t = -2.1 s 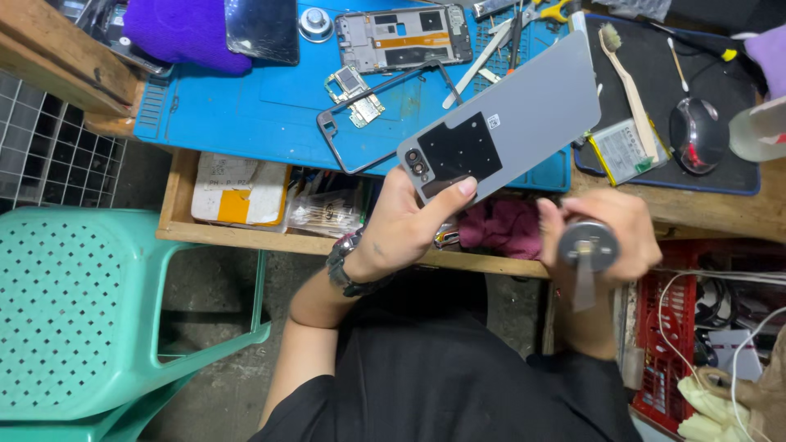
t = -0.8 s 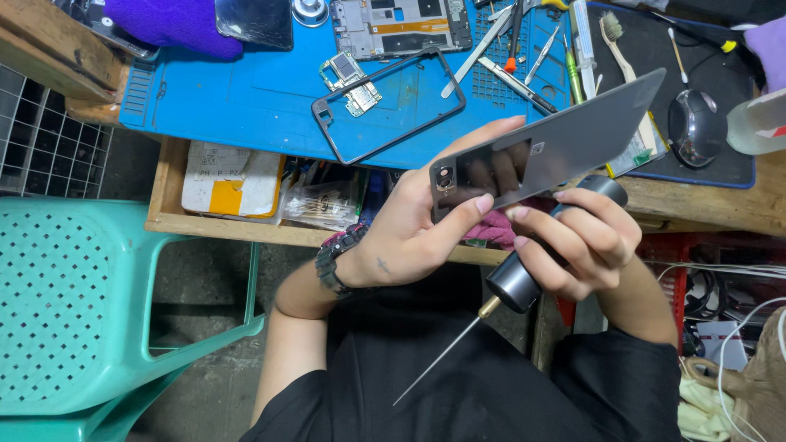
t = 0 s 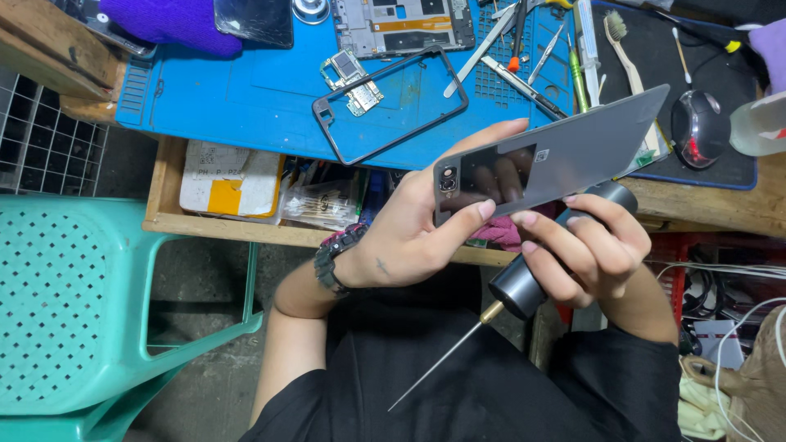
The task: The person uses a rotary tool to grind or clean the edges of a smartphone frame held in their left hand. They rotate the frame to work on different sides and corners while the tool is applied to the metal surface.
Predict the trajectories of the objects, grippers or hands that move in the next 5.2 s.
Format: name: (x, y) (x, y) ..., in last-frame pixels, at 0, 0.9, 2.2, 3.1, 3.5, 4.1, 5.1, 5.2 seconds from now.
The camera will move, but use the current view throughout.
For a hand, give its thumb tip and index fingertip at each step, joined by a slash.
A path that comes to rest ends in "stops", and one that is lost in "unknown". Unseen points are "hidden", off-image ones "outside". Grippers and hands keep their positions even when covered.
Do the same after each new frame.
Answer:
gray phone back cover: (550, 160) (550, 148) (693, 85) (661, 98) stops
black cylindrical rotary tool: (559, 252) (552, 245) (747, 153) (622, 219) (531, 272) (552, 275) (565, 276) (569, 279)
dark hollow smartphone frame: (391, 106) (391, 106) (412, 102) (502, 43) (521, 74) (490, 98) (474, 69) (480, 69)
left hand: (487, 207)/(510, 130) (484, 196)/(509, 128) (390, 166)/(354, 55) (417, 120)/(467, 66) (409, 180)/(482, 122) (376, 187)/(506, 169) (424, 255)/(453, 116) (427, 253)/(458, 124)
right hand: (522, 233)/(528, 236) (520, 228)/(525, 230) (735, 130)/outside (637, 215)/(624, 181) (567, 266)/(526, 239) (568, 292)/(565, 240) (549, 278)/(572, 234) (555, 280)/(574, 236)

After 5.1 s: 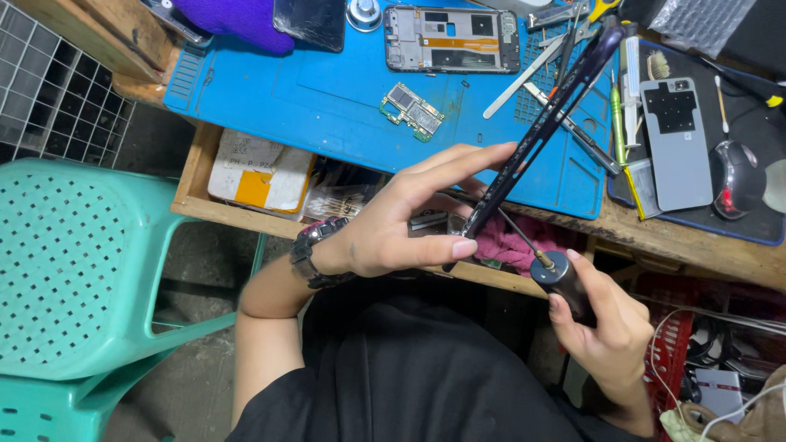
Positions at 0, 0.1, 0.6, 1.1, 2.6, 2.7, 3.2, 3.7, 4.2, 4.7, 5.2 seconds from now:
black cylindrical rotary tool: (566, 286) (569, 288) (571, 286) (569, 286) (695, 289) (715, 269) (642, 243) (543, 320) (507, 316) (509, 309) (510, 303)
dark hollow smartphone frame: (538, 138) (540, 138) (525, 142) (532, 141) (522, 168) (534, 191) (588, 152) (496, 179) (496, 178) (496, 173) (495, 171)
left hand: (469, 253)/(500, 152) (471, 252)/(503, 157) (459, 239)/(497, 156) (462, 238)/(495, 157) (464, 178)/(503, 195) (490, 181)/(513, 211) (515, 261)/(550, 138) (405, 186)/(521, 122) (400, 187)/(561, 156) (402, 178)/(564, 154) (403, 175)/(562, 154)
right hand: (552, 286)/(576, 252) (557, 289)/(578, 254) (560, 285)/(580, 250) (556, 287)/(574, 251) (650, 273)/(689, 263) (676, 246)/(714, 237) (618, 228)/(644, 218) (561, 337)/(535, 286) (498, 317)/(509, 283) (497, 310)/(514, 277) (500, 304)/(515, 271)

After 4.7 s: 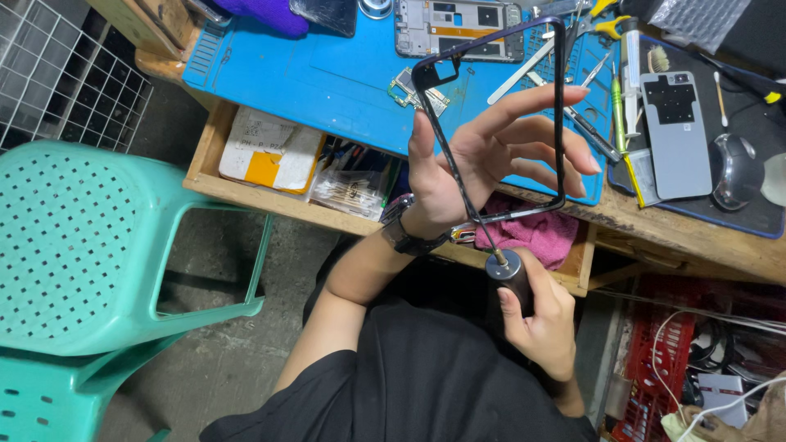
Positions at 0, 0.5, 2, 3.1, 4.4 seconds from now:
black cylindrical rotary tool: (511, 282) (513, 277) (505, 278) (515, 274) (516, 262)
dark hollow smartphone frame: (497, 115) (498, 116) (523, 148) (503, 112) (509, 119)
left hand: (401, 116)/(569, 100) (402, 116)/(567, 102) (424, 125)/(588, 142) (405, 96)/(544, 78) (417, 105)/(558, 103)
right hand: (499, 284)/(517, 249) (502, 278)/(518, 244) (490, 278)/(507, 250) (501, 274)/(520, 236) (502, 264)/(520, 227)

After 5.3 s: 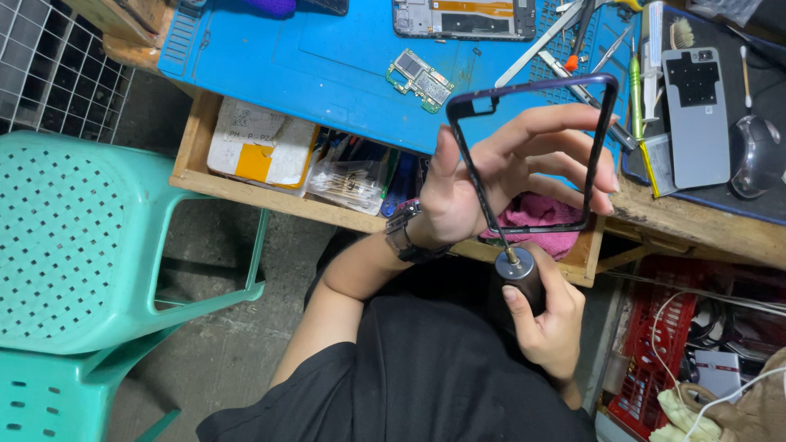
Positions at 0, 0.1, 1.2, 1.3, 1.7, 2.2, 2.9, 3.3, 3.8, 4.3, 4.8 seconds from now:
black cylindrical rotary tool: (521, 281) (520, 280) (508, 273) (508, 274) (507, 272) (511, 274) (513, 273) (512, 272) (511, 272) (551, 293) (620, 294)
dark hollow smartphone frame: (533, 153) (534, 154) (518, 162) (518, 163) (511, 165) (516, 172) (522, 177) (527, 187) (529, 191) (520, 165) (518, 187)
left hand: (425, 129)/(576, 136) (427, 131)/(576, 139) (439, 139)/(546, 114) (439, 140)/(544, 116) (442, 147)/(537, 116) (445, 154)/(543, 124) (454, 160)/(546, 126) (458, 174)/(557, 153) (464, 180)/(560, 163) (446, 122)/(550, 114) (533, 134)/(553, 162)
right hand: (505, 282)/(524, 246) (504, 281)/(524, 244) (495, 275)/(505, 247) (494, 274)/(505, 248) (492, 272)/(502, 245) (496, 274)/(507, 241) (496, 273)/(506, 245) (497, 272)/(508, 244) (497, 271)/(508, 242) (550, 299)/(554, 247) (631, 302)/(630, 256)

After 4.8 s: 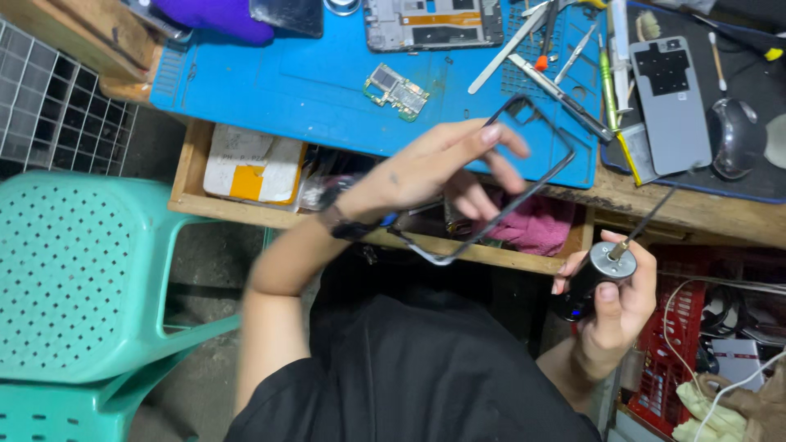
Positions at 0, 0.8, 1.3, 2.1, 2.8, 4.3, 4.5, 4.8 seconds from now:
black cylindrical rotary tool: (599, 276) (602, 242) (574, 304) (643, 271) (588, 203) (607, 182) (625, 175) (606, 179)
dark hollow smartphone frame: (489, 179) (484, 133) (484, 133) (484, 133) (478, 134) (484, 142) (487, 149) (492, 157)
left hand: (491, 125)/(520, 152) (559, 127)/(580, 103) (438, 287)/(461, 265) (410, 217)/(394, 208) (448, 177)/(463, 151) (503, 187)/(505, 118) (501, 197)/(506, 127) (503, 209)/(519, 142)
right hand: (608, 283)/(607, 239) (586, 239)/(605, 206) (551, 317)/(559, 269) (616, 270)/(651, 234) (575, 212)/(595, 155) (593, 195)/(586, 141) (610, 190)/(612, 136) (593, 194)/(588, 137)

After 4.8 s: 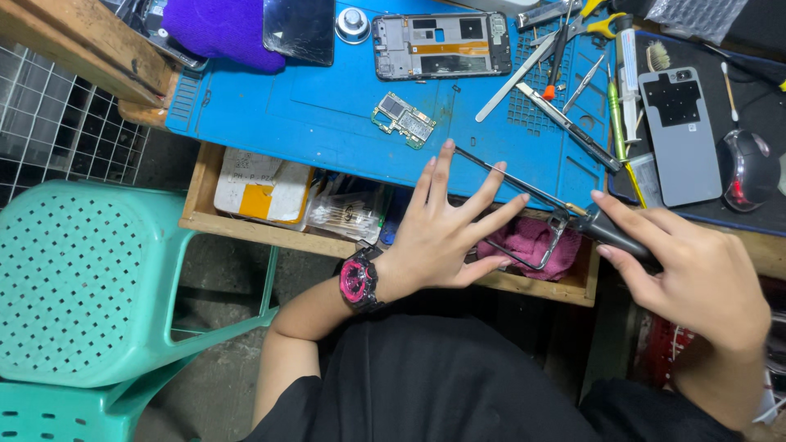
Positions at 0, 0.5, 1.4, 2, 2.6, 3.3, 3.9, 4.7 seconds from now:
black cylindrical rotary tool: (618, 238) (610, 236) (594, 241) (587, 242) (588, 237) (576, 235) (570, 234) (554, 222)
dark hollow smartphone frame: (497, 207) (495, 210) (492, 204) (486, 204) (484, 199) (479, 202) (485, 210) (485, 206)
left hand: (508, 262)/(526, 198) (490, 265)/(524, 217) (510, 265)/(540, 206) (508, 264)/(535, 202) (504, 258)/(526, 200) (501, 263)/(522, 205) (504, 269)/(527, 213) (497, 267)/(515, 212)
right hand: (604, 252)/(599, 193) (597, 250)/(591, 192) (578, 250)/(572, 198) (573, 252)/(570, 198) (573, 246)/(570, 192) (564, 249)/(561, 194) (557, 251)/(558, 195) (545, 237)/(543, 187)

